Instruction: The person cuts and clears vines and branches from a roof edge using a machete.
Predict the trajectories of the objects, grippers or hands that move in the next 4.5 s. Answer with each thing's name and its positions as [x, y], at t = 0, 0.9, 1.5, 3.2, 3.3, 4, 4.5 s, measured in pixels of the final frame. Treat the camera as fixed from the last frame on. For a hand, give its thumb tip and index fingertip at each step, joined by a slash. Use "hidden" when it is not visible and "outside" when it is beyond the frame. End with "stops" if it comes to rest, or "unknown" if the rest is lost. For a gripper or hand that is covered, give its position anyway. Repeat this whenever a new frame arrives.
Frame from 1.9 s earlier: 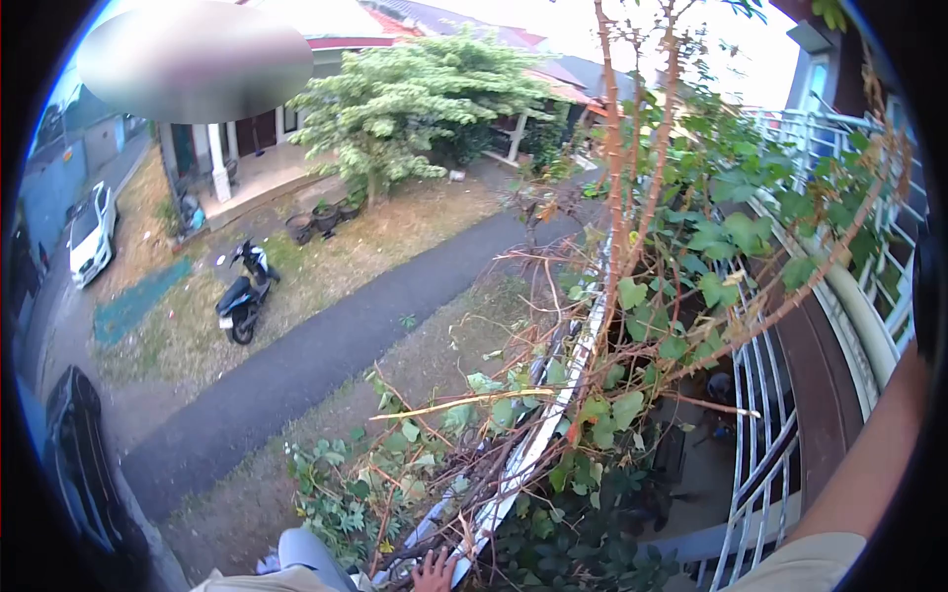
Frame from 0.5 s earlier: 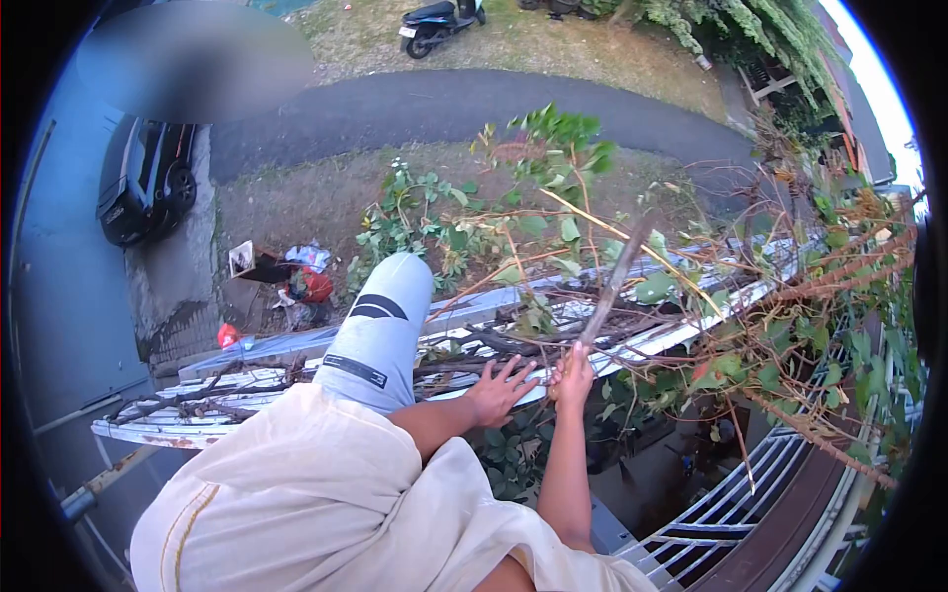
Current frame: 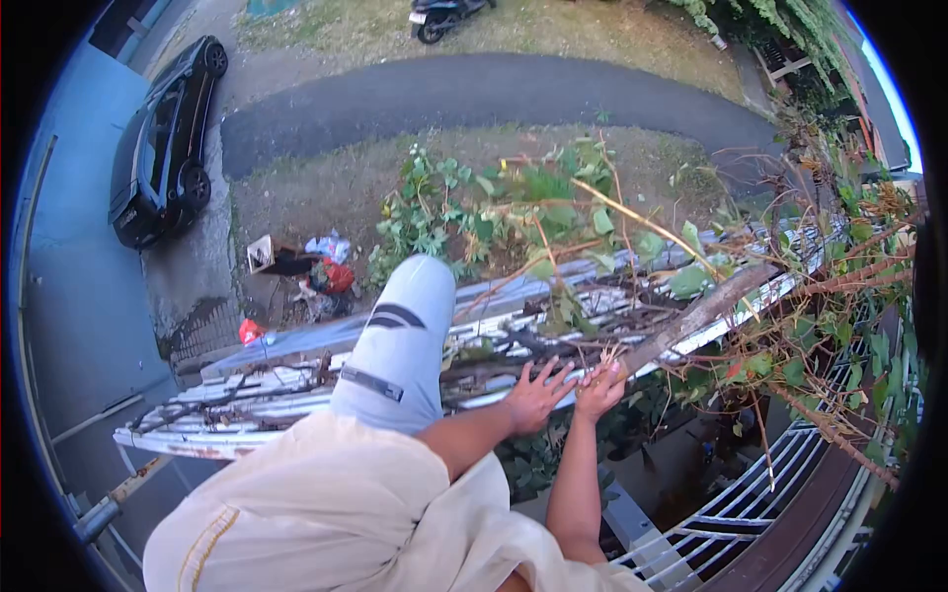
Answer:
machete with wooden handle: [689, 318] [702, 325] [691, 316] hidden hidden [841, 179] [816, 345]
left hand: [544, 422]/[574, 381] [554, 419]/[577, 371] [562, 420]/[582, 378] [584, 407]/[589, 360] [578, 406]/[583, 361] [584, 419]/[589, 368] [584, 417]/[588, 366]
right hand: [618, 366]/[602, 371] [618, 361]/[603, 360] [619, 365]/[616, 359] unknown

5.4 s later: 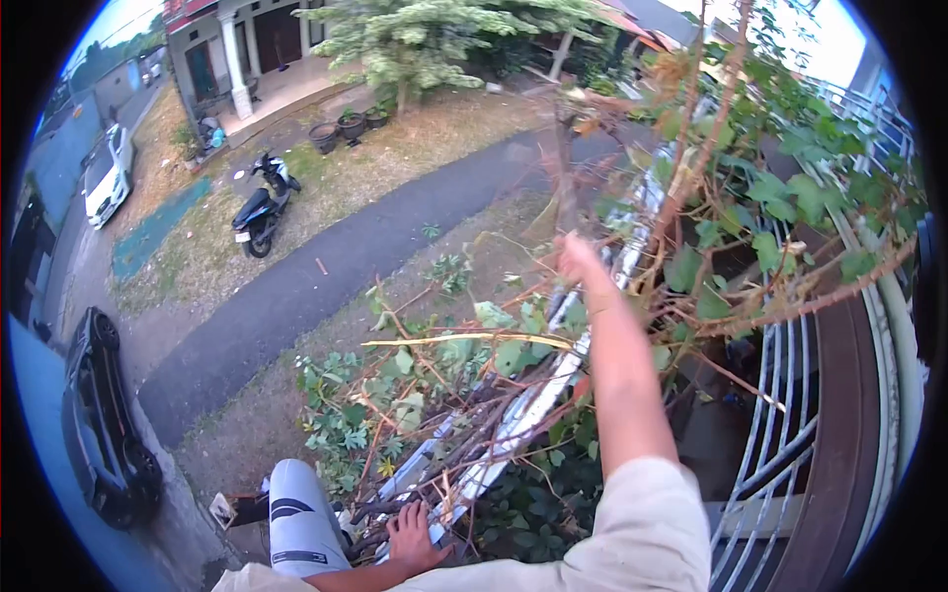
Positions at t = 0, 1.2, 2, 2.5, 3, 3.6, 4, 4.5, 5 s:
machete with wooden handle: [566, 175] [429, 419] [431, 422] hidden hidden [429, 447] stops
left hand: [452, 543]/[419, 502] [431, 547]/[406, 511] outside unknown
right hand: [563, 228]/[566, 238] [441, 478]/[448, 474] [431, 480]/[456, 467] unknown

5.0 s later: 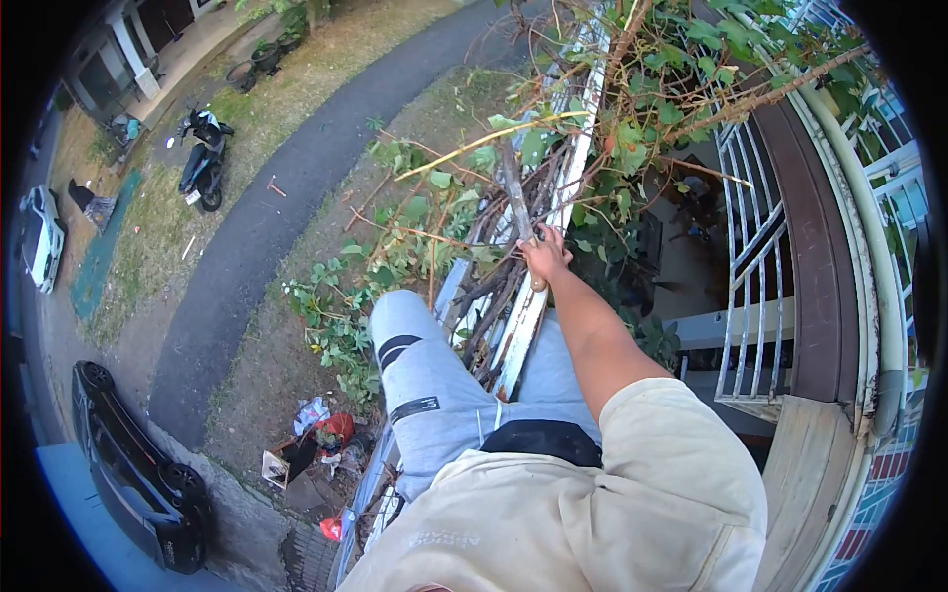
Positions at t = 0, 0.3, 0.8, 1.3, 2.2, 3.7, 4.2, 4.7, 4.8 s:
machete with wooden handle: [518, 204] [505, 201] [481, 195] [543, 220] [627, 305] [729, 107] [670, 102] [669, 192] [678, 200]
long yellowish branch with vine leaves: [486, 139] [486, 139] [486, 139] [486, 139] [487, 180] [545, 231] [549, 237] [497, 248] [416, 208]
left hand: [399, 483]/[402, 486] [400, 481]/[403, 486] [385, 468]/[392, 472] [439, 192]/[421, 156] [520, 185]/[512, 174] [547, 239]/[533, 246] [557, 246]/[542, 254] [492, 287]/[489, 287] [419, 239]/[421, 259]
right hand: [518, 244]/[531, 244] [514, 202]/[513, 210] [479, 238]/[489, 239] [541, 288]/[543, 283] [605, 338]/[595, 350] [715, 115]/[723, 111] [667, 117]/[679, 119] [666, 216]/[670, 218] [656, 215]/[662, 220]

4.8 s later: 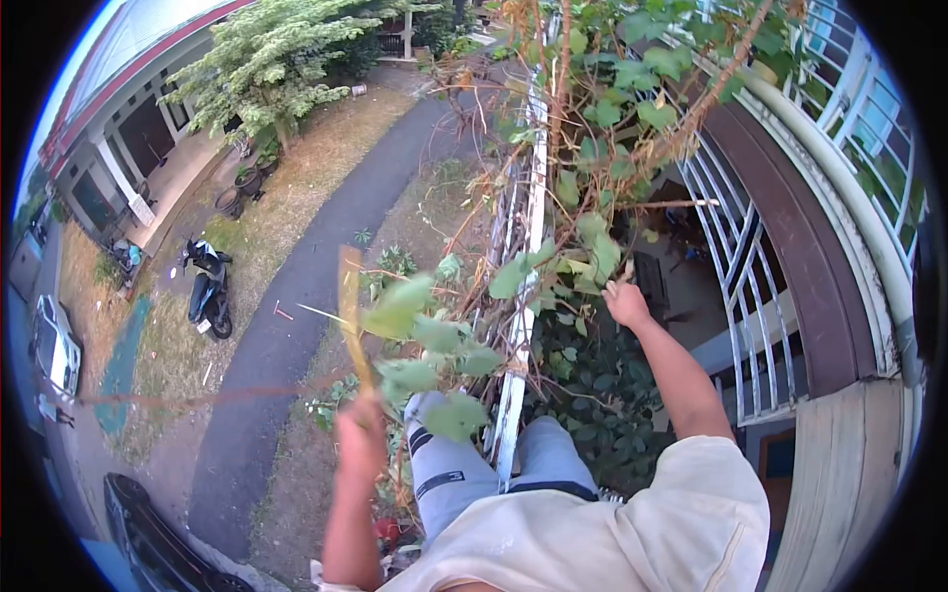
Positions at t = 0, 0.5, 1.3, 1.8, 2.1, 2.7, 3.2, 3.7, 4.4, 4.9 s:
machete with wooden handle: [627, 268] [632, 296] [582, 336] [633, 383] [601, 305] [465, 215] [583, 314] [518, 338] [448, 362] [449, 368]
long yellowish branch with vine leaves: [364, 370] [134, 320] hidden hidden hidden hidden hidden hidden hidden hidden
thin reddish-brown vine twig: hidden hidden [477, 294] [474, 284] [459, 321] [500, 374] [285, 364] hidden hidden hidden
left hand: [368, 398]/[376, 411] [59, 378]/[56, 374] [472, 313]/[456, 301] [469, 300]/[454, 306] [455, 349]/[442, 362] [489, 401]/[483, 416] [296, 424]/[297, 428] [419, 550]/[411, 547] [461, 579]/[457, 582] [458, 585]/[454, 580]
right hand: [607, 292]/[616, 293] [631, 354]/[634, 365] [587, 396]/[592, 410] [618, 447]/[616, 461] [609, 394]/[616, 407] [589, 306]/[603, 300] [595, 331]/[604, 342] [482, 404]/[494, 397] [487, 410]/[490, 383] [489, 409]/[487, 370]

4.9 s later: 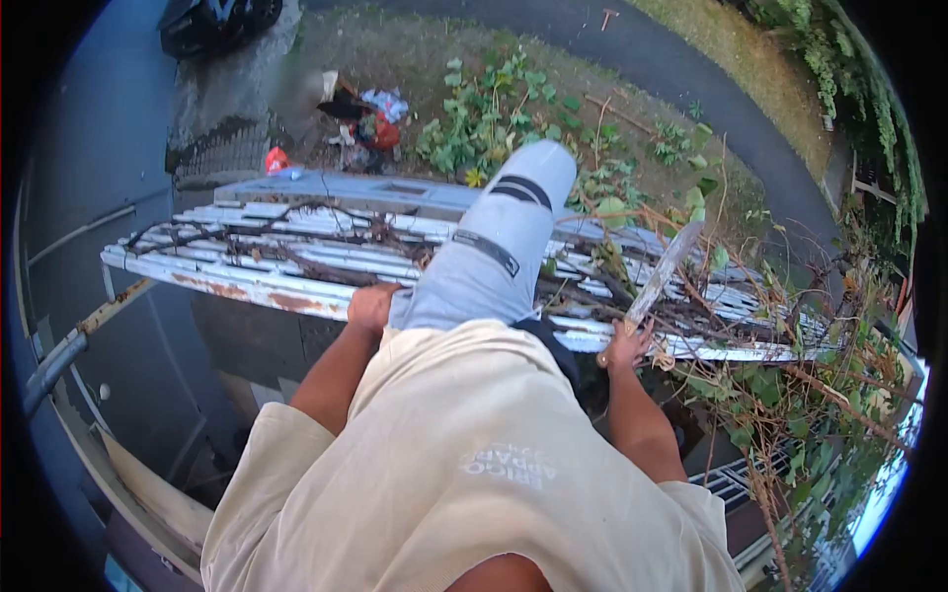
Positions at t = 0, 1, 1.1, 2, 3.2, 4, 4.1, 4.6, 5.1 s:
machete with wooden handle: [658, 280] [645, 278] [648, 275] [643, 277] [645, 275] [643, 277] [643, 279] [646, 281] [637, 282]
left hand: [399, 300]/[400, 289] [404, 303]/[395, 294] [405, 298]/[396, 291] [405, 300]/[396, 294] [584, 339]/[580, 303] [569, 355]/[599, 321] [570, 355]/[601, 322] [573, 356]/[598, 336] [575, 356]/[588, 329]
right hand: [613, 321]/[650, 319] [611, 327]/[618, 325] stops

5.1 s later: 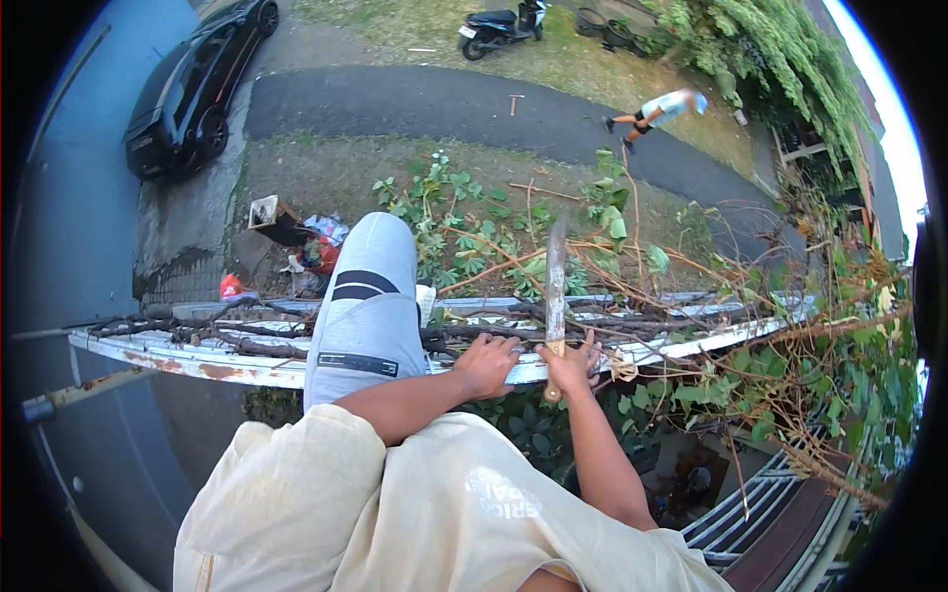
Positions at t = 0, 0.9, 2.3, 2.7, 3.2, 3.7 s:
machete with wooden handle: [555, 293] [576, 272] [577, 260] [570, 264] [569, 268] [586, 263]
right hand: [538, 351]/[549, 351] [622, 332]/[636, 331] [615, 315]/[632, 310] stops

